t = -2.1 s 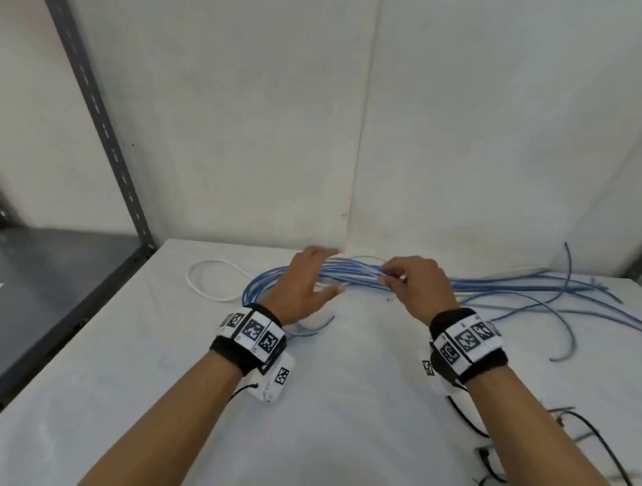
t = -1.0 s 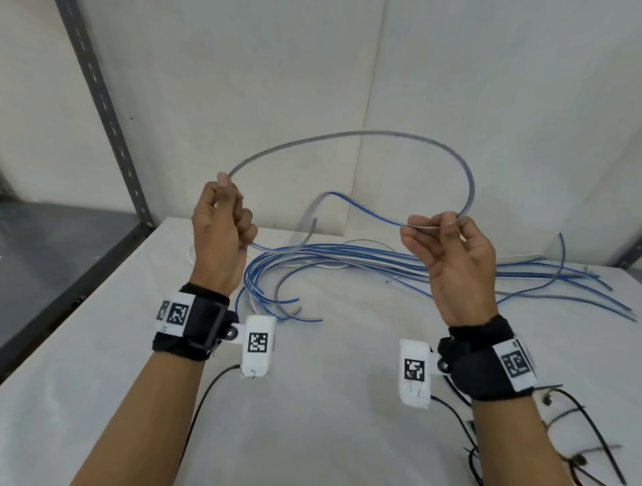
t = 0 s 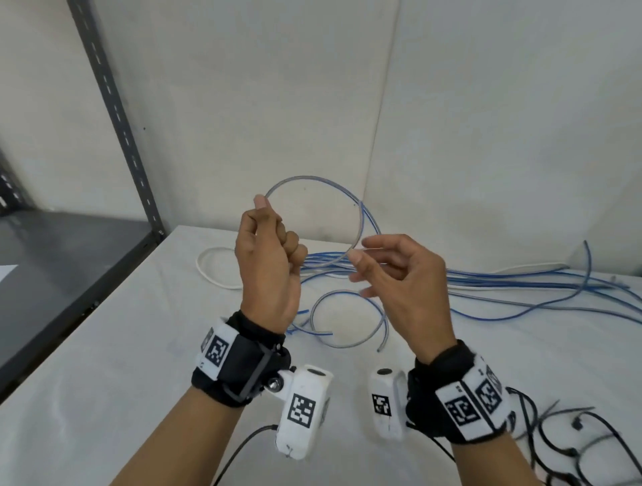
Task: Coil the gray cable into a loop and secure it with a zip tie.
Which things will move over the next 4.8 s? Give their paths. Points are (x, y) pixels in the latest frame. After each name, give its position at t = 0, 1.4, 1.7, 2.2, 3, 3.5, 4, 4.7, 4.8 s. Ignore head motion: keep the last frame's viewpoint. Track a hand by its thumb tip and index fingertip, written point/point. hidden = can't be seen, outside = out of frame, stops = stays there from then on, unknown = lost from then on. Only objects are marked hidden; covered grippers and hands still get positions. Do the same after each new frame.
gray-blue translucent cable: (336, 185) (348, 279) (352, 273) (351, 256) (322, 245) (342, 278) (337, 252) (337, 304) (335, 305)
left hand: (267, 203)/(275, 230) (340, 270)/(346, 262) (339, 261)/(344, 254) (337, 235)/(342, 244) (289, 214)/(301, 238) (342, 238)/(340, 272) (321, 235)/(330, 243) (341, 293)/(347, 282) (338, 296)/(339, 287)
right hand: (357, 250)/(367, 246) (373, 254)/(369, 251) (394, 239)/(392, 235) (370, 251)/(367, 245) (342, 260)/(347, 253) (358, 263)/(355, 257) (374, 249)/(373, 241) (345, 286)/(340, 284) (342, 288)/(338, 286)

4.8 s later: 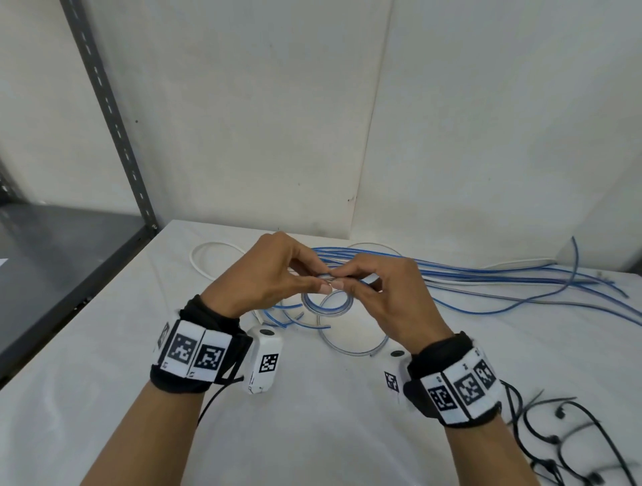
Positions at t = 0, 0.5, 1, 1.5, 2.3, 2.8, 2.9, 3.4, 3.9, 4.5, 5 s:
gray-blue translucent cable: (328, 299) (322, 250) (321, 264) (317, 238) (325, 287) (325, 237) (325, 235) (341, 272) (334, 235) (333, 268) (324, 244)
left hand: (331, 290)/(332, 281) (310, 241)/(311, 237) (316, 220)/(322, 260) (300, 199)/(284, 235) (320, 245)/(322, 282) (296, 202)/(292, 232) (295, 203)/(293, 233) (332, 227)/(319, 260) (299, 198)/(310, 235) (325, 216)/(316, 258) (301, 204)/(302, 233)
right hand: (334, 281)/(331, 280) (355, 248)/(359, 244) (343, 259)/(343, 252) (358, 243)/(352, 240) (345, 271)/(346, 268) (350, 247)/(353, 239) (341, 252)/(349, 238) (364, 253)/(359, 243) (359, 241)/(362, 228) (357, 251)/(350, 240) (351, 245)/(354, 238)

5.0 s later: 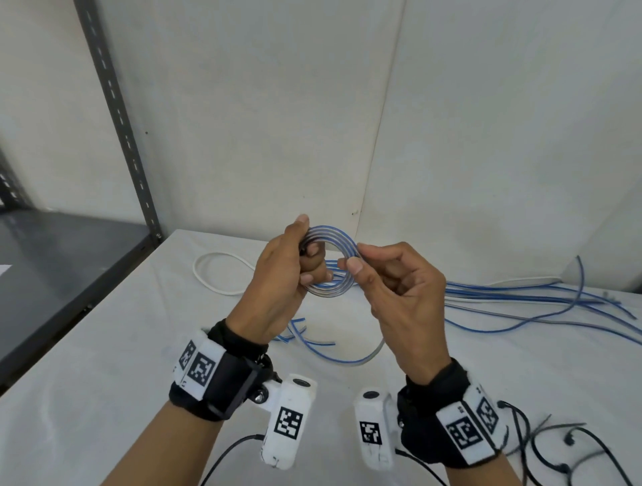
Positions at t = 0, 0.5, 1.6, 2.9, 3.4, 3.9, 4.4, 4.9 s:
gray-blue translucent cable: (330, 261) (344, 289) (348, 297) (340, 260) (346, 298) (330, 260) (347, 289) (338, 264)
left hand: (307, 219)/(308, 248) (339, 242)/(328, 282) (346, 271)/(345, 290) (325, 241)/(334, 242) (344, 242)/(345, 280) (300, 214)/(297, 239) (342, 236)/(340, 278) (317, 213)/(320, 253)
right hand: (358, 262)/(361, 255) (365, 273)/(361, 262) (366, 282)/(359, 270) (388, 256)/(386, 249) (366, 280)/(361, 268) (367, 261)/(368, 251) (367, 270)/(358, 254) (381, 250)/(385, 254)

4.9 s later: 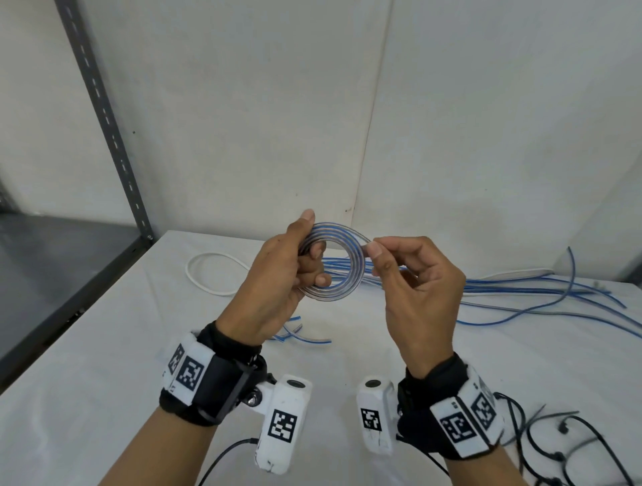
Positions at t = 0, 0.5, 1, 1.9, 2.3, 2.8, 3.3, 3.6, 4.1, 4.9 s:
gray-blue translucent cable: (331, 262) (341, 272) (370, 310) (364, 308) (342, 290) (327, 273) (334, 277) (338, 276) (351, 292) (372, 326)
black zip tie: hidden hidden hidden (439, 281) (361, 262) (351, 272) (356, 274) (359, 274) (371, 286) (395, 281)
left hand: (309, 210)/(313, 251) (322, 237)/(340, 278) (367, 271)/(361, 299) (358, 270)/(356, 297) (334, 251)/(337, 267) (338, 243)/(342, 256) (342, 248)/(349, 258) (346, 250)/(352, 257) (364, 274)/(364, 285) (389, 291)/(374, 315)
right hand: (374, 246)/(379, 250) (365, 268)/(370, 252) (381, 288)/(381, 278) (436, 269)/(440, 270) (365, 263)/(367, 264) (359, 264)/(353, 278) (364, 267)/(362, 279) (365, 265)/(362, 280) (373, 268)/(364, 266) (412, 250)/(405, 253)

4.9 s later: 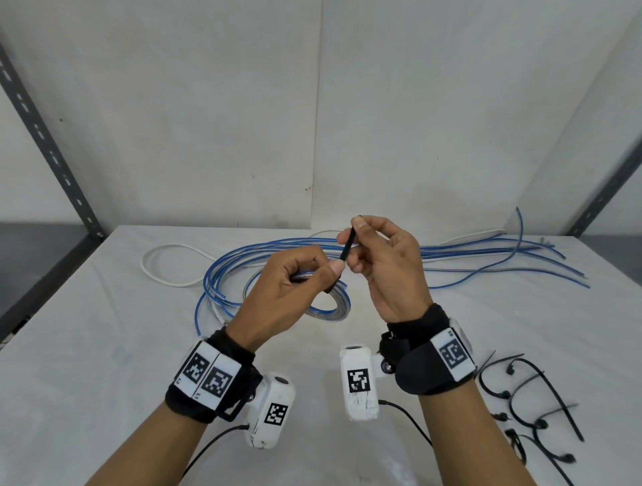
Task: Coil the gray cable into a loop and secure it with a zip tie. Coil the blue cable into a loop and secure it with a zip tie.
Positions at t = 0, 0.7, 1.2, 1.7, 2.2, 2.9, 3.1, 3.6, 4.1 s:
gray-blue translucent cable: (326, 299) (326, 296) (325, 299) (190, 332) (111, 364) (99, 361) stops
black zip tie: (345, 253) (351, 245) (349, 243) (219, 276) (102, 324) (103, 309) stops
left hand: (338, 262)/(327, 287) (341, 264)/(326, 283) (338, 264)/(325, 286) (173, 344)/(179, 326) (115, 399)/(118, 369) (217, 284)/(200, 304) (234, 270)/(203, 301) (213, 283)/(203, 293) (220, 235)/(222, 231)
right hand: (360, 221)/(354, 224) (372, 209)/(369, 215) (367, 209)/(363, 214) (233, 228)/(229, 234) (107, 283)/(90, 289) (245, 305)/(252, 300) (245, 307)/(245, 309) (254, 314)/(257, 314) (288, 251)/(310, 219)

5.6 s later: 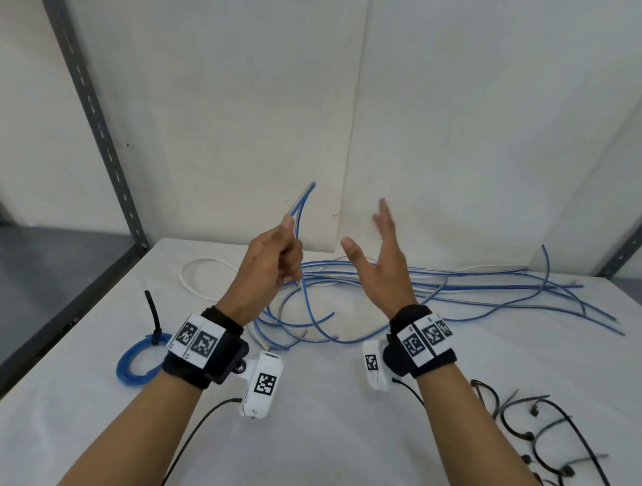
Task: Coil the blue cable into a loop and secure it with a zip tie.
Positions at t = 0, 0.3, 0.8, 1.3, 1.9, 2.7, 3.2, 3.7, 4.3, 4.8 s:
blue cable: (301, 215) (323, 265) (307, 224) (310, 232) (327, 251) (320, 284) (324, 313) (309, 282) (311, 290) (311, 296)
left hand: (289, 219)/(272, 253) (330, 276)/(289, 292) (253, 213)/(251, 252) (263, 219)/(272, 245) (297, 234)/(301, 259) (313, 249)/(324, 268) (325, 292)/(332, 291) (308, 254)/(308, 256) (312, 279)/(311, 274) (311, 253)/(310, 293)
right hand: (343, 242)/(375, 209) (336, 257)/(357, 220) (307, 259)/(312, 258) (311, 265)/(313, 259) (323, 271)/(325, 263) (327, 268)/(348, 263) (326, 284)/(342, 276) (324, 260)/(323, 259) (328, 266)/(325, 263) (323, 274)/(316, 269)

